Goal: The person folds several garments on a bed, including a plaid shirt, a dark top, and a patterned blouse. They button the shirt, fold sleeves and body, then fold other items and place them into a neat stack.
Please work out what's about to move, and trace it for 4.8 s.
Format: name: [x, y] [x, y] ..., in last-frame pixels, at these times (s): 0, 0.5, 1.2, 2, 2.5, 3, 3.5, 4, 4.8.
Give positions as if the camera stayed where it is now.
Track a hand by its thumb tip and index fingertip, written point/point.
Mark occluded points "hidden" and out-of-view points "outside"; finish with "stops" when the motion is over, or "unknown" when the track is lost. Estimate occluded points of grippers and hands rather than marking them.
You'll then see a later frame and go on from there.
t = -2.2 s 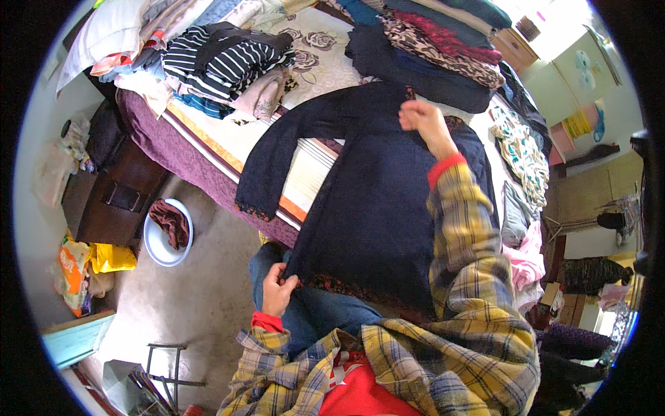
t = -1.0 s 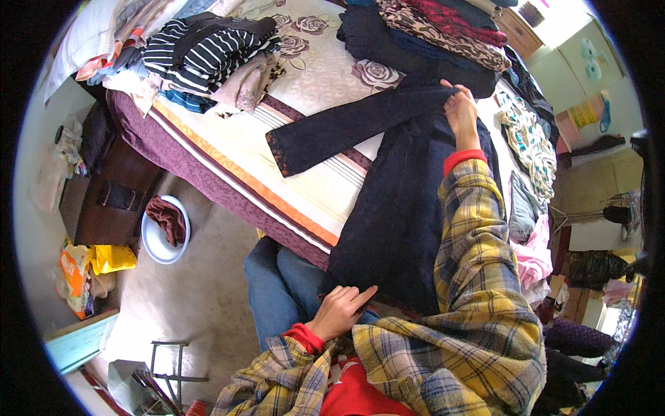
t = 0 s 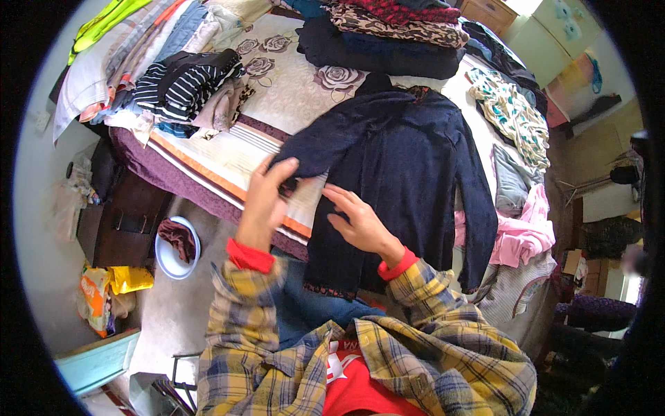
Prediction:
dark navy long-sleeved top: [390, 182] [392, 188] [390, 191] [389, 194] [389, 194] [388, 197] [384, 179] [383, 180] [376, 191]
left hand: [294, 163]/[294, 153] [368, 280]/[354, 253] [383, 298]/[365, 255] [305, 282]/[329, 290] [385, 289]/[389, 286] [416, 306]/[421, 279] [392, 279]/[391, 267] [400, 282]/[395, 272] [378, 290]/[374, 277]
right hand: [334, 215]/[328, 199] [373, 170]/[372, 143] [406, 146]/[411, 155] [388, 136]/[382, 129] [484, 240]/[494, 235] [437, 275]/[445, 280] [482, 195]/[492, 189] [471, 141]/[471, 147] [412, 102]/[415, 94]

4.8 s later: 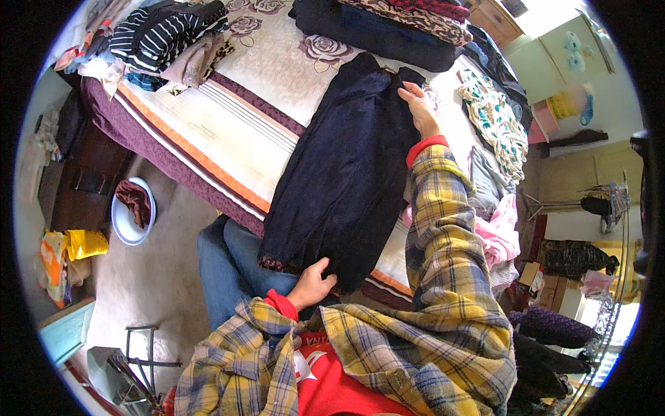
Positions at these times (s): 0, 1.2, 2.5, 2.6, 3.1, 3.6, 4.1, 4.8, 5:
dark navy long-sleeved top: [343, 172] [352, 157] [346, 164] [344, 167] [344, 168] [341, 170] [333, 172] [333, 191] [331, 197]
left hand: [335, 276]/[332, 262] [378, 188]/[397, 176] [360, 266]/[365, 261] [358, 267]/[363, 263] [352, 277]/[355, 276] [341, 272]/[339, 273] [260, 224]/[253, 217] [268, 268]/[271, 253] [263, 277]/[267, 265]
right hand: [398, 87]/[403, 80] [439, 184]/[444, 181] [428, 132]/[427, 136] [425, 118]/[426, 126] [416, 75]/[415, 72] [434, 148]/[431, 140] [372, 265]/[373, 260] [360, 299]/[354, 287] [361, 304]/[353, 295]

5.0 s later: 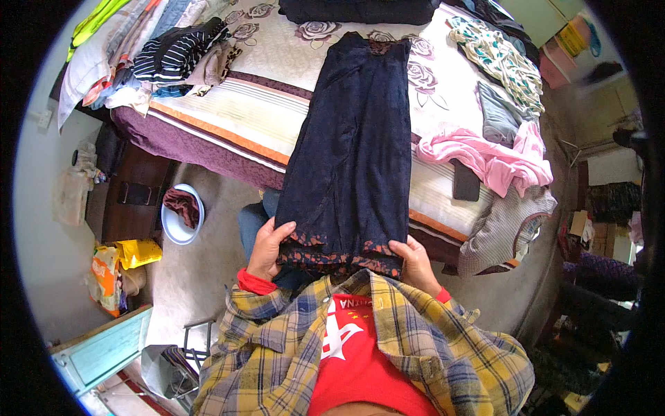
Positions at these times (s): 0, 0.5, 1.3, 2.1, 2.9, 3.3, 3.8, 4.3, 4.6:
dark navy long-sleeved top: [353, 151] [361, 106] [358, 119] [359, 107] outside outside outside outside outside
left hand: [294, 220]/[298, 212] [296, 88]/[314, 99] [309, 177]/[327, 167] [359, 152]/[378, 111] outside outside outside outside outside
right hand: [391, 238]/[383, 232] [420, 124]/[410, 117] [390, 189]/[384, 176] [434, 111]/[438, 103] [422, 124]/[428, 115] [418, 131]/[427, 119] stops

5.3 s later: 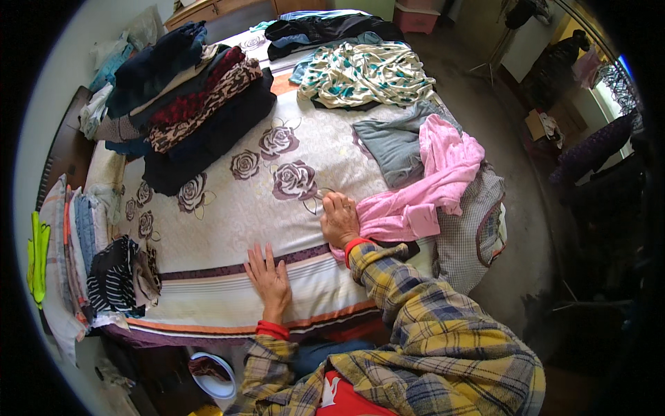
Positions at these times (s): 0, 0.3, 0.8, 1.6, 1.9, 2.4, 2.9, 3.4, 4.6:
cream blouse with teal flowers: [366, 75] [366, 75] [362, 73] [286, 196] [294, 228] [293, 227] [293, 227] [294, 229] [282, 282]
black smartphone: [407, 249] [407, 249] [407, 249] [407, 249] [407, 249] [391, 234] [388, 244] [389, 258] [401, 247]
left hand: [279, 261]/[264, 242] [277, 264]/[269, 247] [283, 266]/[272, 247] [287, 269]/[278, 254] [283, 278]/[275, 263] [282, 297]/[277, 283] [286, 309]/[282, 298] [286, 311]/[280, 301] [254, 362]/[253, 351]
right hand: [324, 215]/[324, 200] [326, 208]/[326, 198] [349, 111]/[344, 102] [245, 296]/[246, 296] [284, 330]/[273, 323] [382, 240]/[401, 218] [382, 263]/[403, 236] [403, 271]/[407, 249] [344, 257]/[338, 246]

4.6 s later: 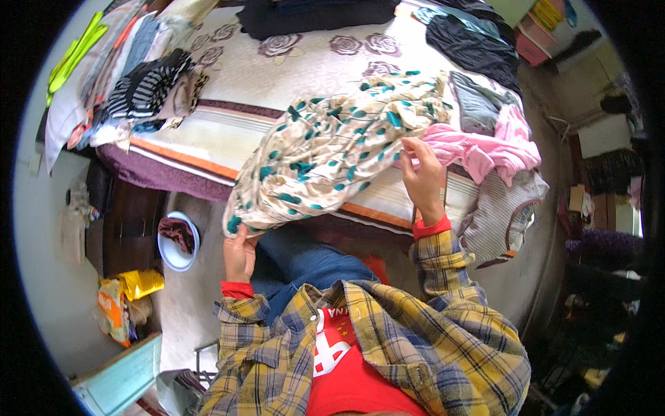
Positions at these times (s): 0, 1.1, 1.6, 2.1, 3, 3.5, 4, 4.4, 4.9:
cream blouse with teal flowers: [327, 151] [318, 156] [312, 196] [291, 170] [315, 177] [290, 190] [270, 343] [312, 120] [337, 119]
left hand: [243, 224]/[247, 214] [235, 263]/[236, 253] [268, 325]/[274, 322] [175, 287]/[176, 281] [237, 268]/[237, 263] [178, 274]/[175, 266] [122, 357]/[106, 354] [105, 83]/[102, 72] [231, 153]/[218, 132]
right hand: [403, 154]/[405, 141] [316, 191]/[313, 185] [325, 129]/[313, 103] [321, 73]/[324, 72] [438, 143]/[437, 141] [486, 128]/[484, 119] [590, 271]/[597, 259] [499, 4]/[496, 1] [448, 129]/[452, 124]

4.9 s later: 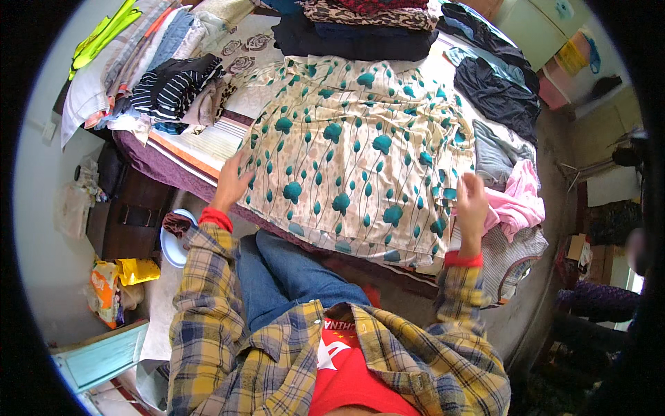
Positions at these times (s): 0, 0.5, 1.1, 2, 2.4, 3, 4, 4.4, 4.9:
cream blouse with teal flowers: [359, 156] [352, 155] [358, 160] [322, 170] [323, 177] [319, 164] [373, 175] [370, 179] [381, 180]
left hand: [250, 170]/[240, 147] [259, 180]/[249, 179] [253, 175]/[244, 166] [259, 251]/[267, 248] [269, 260]/[277, 257] [272, 262]/[268, 257] [289, 232]/[289, 228] [297, 239]/[301, 237] [283, 237]/[285, 235]
right hand: [462, 181]/[467, 176] [440, 241]/[447, 246] [458, 246]/[460, 249] [310, 79]/[312, 82] [283, 74]/[291, 65] [307, 23]/[306, 24] [347, 228]/[350, 225] [321, 259]/[319, 253] [389, 263]/[390, 256]

